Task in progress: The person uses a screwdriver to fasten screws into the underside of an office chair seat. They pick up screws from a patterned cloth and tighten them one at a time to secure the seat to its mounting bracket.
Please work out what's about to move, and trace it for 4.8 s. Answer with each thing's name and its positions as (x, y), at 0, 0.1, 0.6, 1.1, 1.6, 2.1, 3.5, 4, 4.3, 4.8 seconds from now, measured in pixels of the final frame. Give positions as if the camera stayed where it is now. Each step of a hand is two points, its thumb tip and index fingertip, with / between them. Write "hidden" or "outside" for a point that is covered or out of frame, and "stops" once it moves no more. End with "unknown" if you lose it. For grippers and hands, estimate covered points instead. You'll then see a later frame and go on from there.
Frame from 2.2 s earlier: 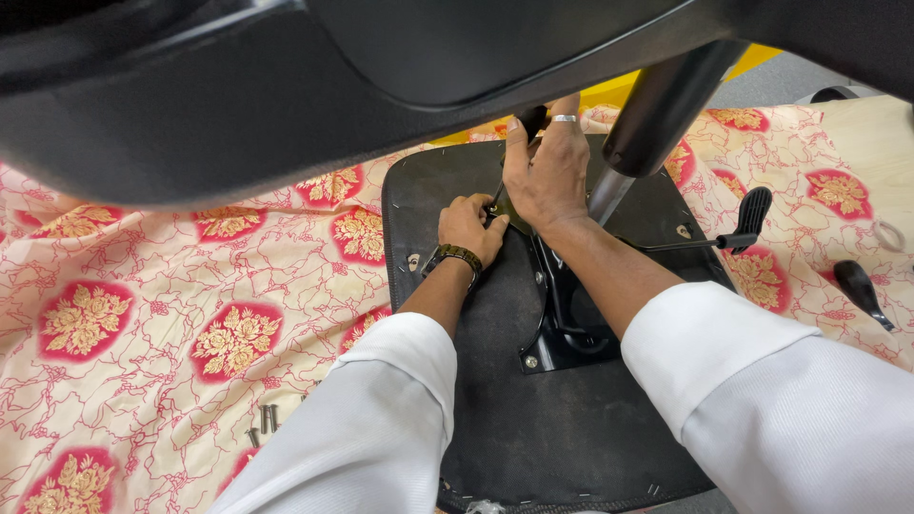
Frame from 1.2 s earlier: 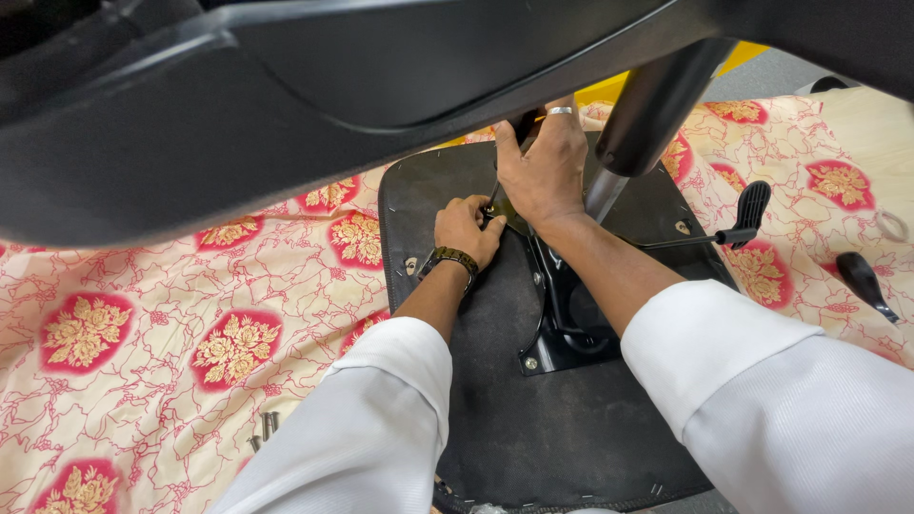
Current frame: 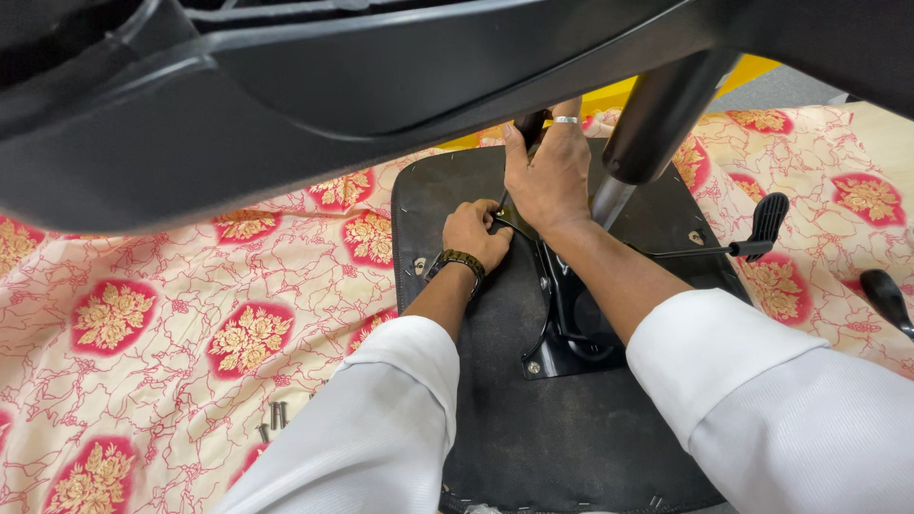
right hand: (510, 131)/(542, 106) (508, 132)/(545, 106) (507, 135)/(545, 106) (519, 132)/(540, 129) (513, 130)/(527, 121) (503, 128)/(527, 126) (503, 117)/(525, 102) (506, 127)/(524, 107) (499, 120)/(514, 107) (501, 123)/(523, 105)

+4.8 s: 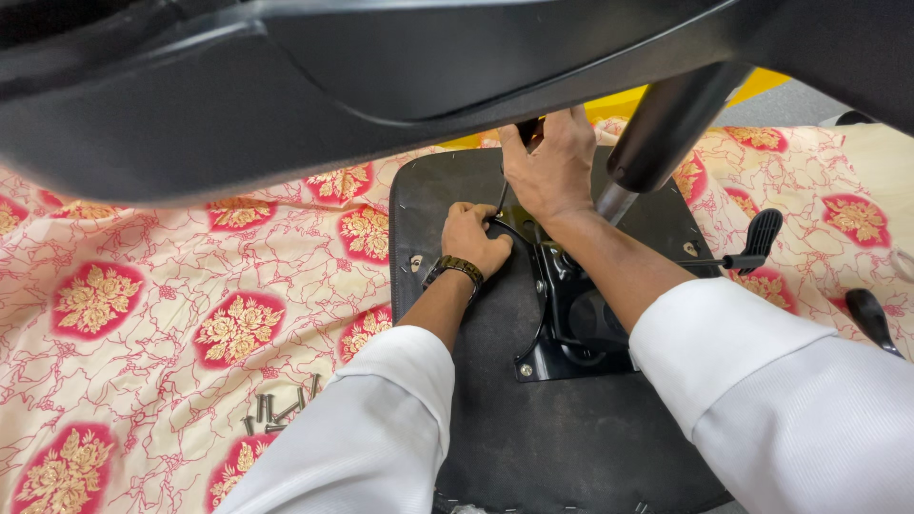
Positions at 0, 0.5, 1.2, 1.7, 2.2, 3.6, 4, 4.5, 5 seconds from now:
black-handled screwdriver: (520, 151) (506, 159) (509, 288) (484, 281) (462, 274) (547, 446) stops
silver screw: (269, 407) (269, 407) (269, 407) (269, 407) (269, 407) hidden (282, 389) (360, 354) (387, 362)
left hand: (503, 237)/(493, 212) (515, 262)/(491, 213) (507, 320)/(500, 333) (493, 312)/(485, 347) (480, 306)/(487, 333) (284, 398)/(277, 405) (299, 384)/(276, 392) (343, 351)/(353, 355) (378, 360)/(386, 350)
right hand: (506, 125)/(528, 108) (487, 154)/(515, 104) (501, 279)/(537, 225) (592, 316)/(618, 302) (594, 314)/(612, 297) (481, 413)/(504, 425) stops

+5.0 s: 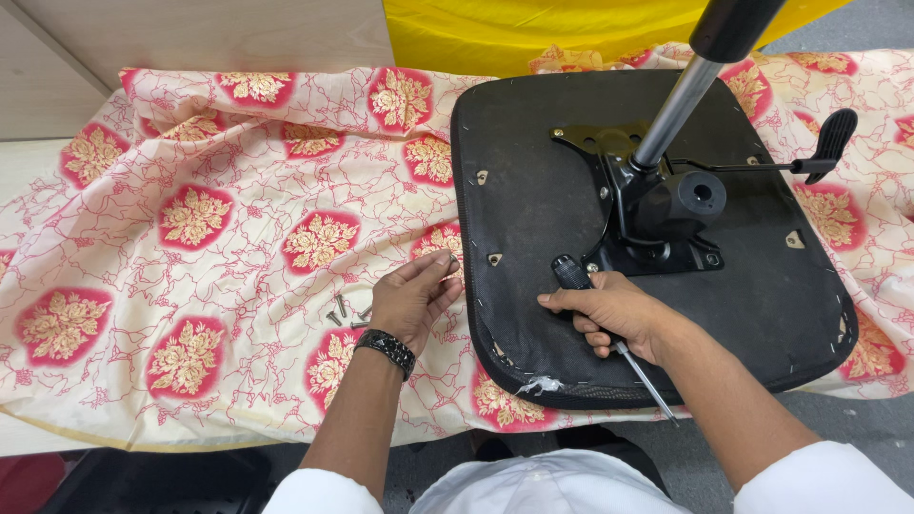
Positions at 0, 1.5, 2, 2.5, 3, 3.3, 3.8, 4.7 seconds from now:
black-handled screwdriver: (606, 327) (527, 140) (529, 123) (575, 176) (575, 236) (559, 280) (557, 290) (560, 297)
silver screw: (448, 266) (432, 273) (436, 272) (469, 258) (472, 176) (485, 166) (476, 169) (490, 180)
left hand: (443, 259)/(449, 254) (439, 267)/(433, 286) (444, 284)/(443, 271) (475, 268)/(473, 251) (474, 183)/(465, 170) (493, 173)/(488, 163) (480, 172)/(467, 167) (492, 185)/(486, 177)
right hand: (543, 300)/(564, 315) (504, 130)/(521, 146) (502, 117)/(522, 137) (557, 141)/(566, 172) (559, 202)/(584, 250) (559, 228)/(570, 263) (555, 245)/(570, 285) (558, 251)/(566, 293)

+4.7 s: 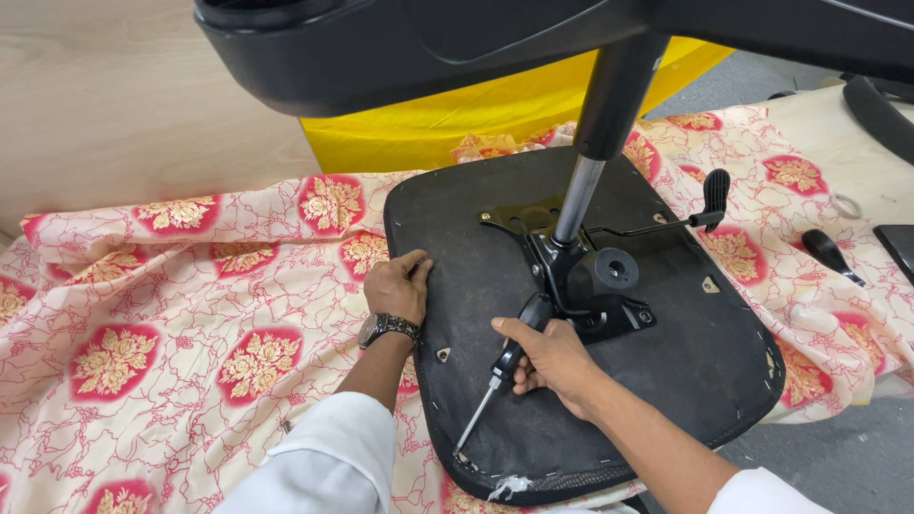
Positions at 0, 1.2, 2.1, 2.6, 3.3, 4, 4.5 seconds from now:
black-handled screwdriver: (507, 366) (457, 181) (476, 177) (439, 197) (409, 193) (401, 187) (383, 192)
silver screw: (423, 263) (413, 264) (409, 266) (407, 266) (404, 265) stops
right hand: (498, 321)/(513, 359) (440, 188)/(463, 166) (458, 177)/(490, 155) (422, 199)/(450, 177) (387, 205)/(423, 115) (398, 176)/(404, 118) (380, 187)/(381, 127)

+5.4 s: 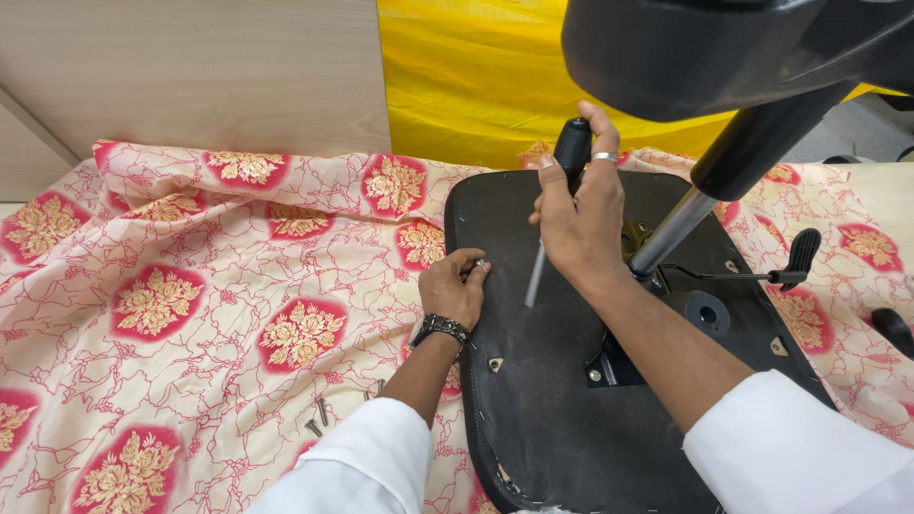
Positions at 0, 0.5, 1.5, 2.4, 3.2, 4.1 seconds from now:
black-handled screwdriver: (557, 200) (563, 364) (562, 364) (566, 373) stops
silver screw: (478, 264) (412, 277) (276, 385) stops
silver screw: (321, 411) (321, 411) (321, 406) (405, 315) (504, 298) (507, 303)
left hand: (485, 265)/(480, 253) (424, 272)/(413, 267) (313, 406)/(305, 402) (406, 314)/(405, 306) (507, 300)/(499, 286) (507, 310)/(506, 295)
right hand: (547, 161)/(580, 108) (501, 323)/(517, 328) (501, 328)/(518, 333) (504, 332)/(518, 336) stops

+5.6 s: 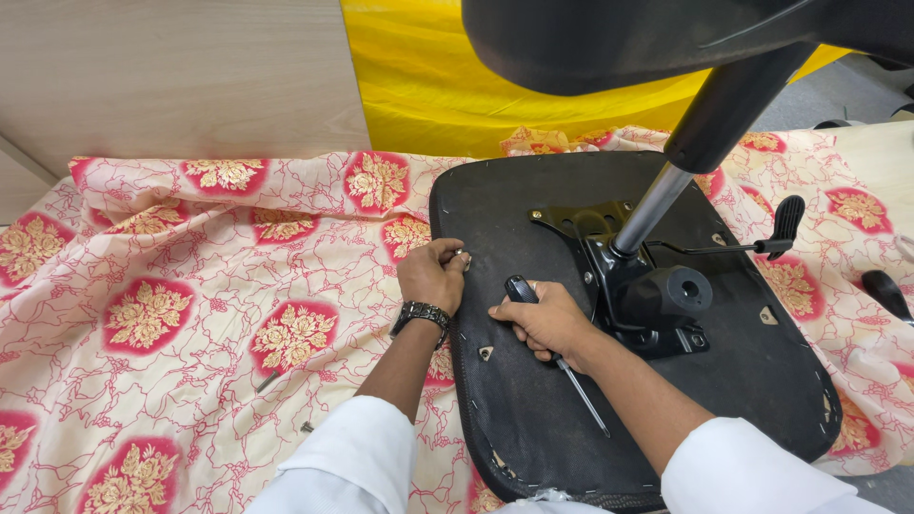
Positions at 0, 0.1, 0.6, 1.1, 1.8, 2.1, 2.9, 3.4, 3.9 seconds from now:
black-handled screwdriver: (553, 350) (553, 350) (547, 344) (541, 206) (508, 183) (497, 185) (474, 178) stops
left hand: (464, 255)/(459, 245) (466, 256)/(461, 244) (469, 259)/(461, 229) (471, 262)/(458, 227) (470, 261)/(451, 219) stops
right hand: (493, 310)/(508, 316) (493, 311)/(509, 317) (502, 304)/(510, 293) (524, 198)/(549, 170) (495, 170)/(530, 147) (483, 175)/(514, 150) (466, 174)/(483, 94) (462, 170)/(479, 100) (464, 180)/(483, 111)

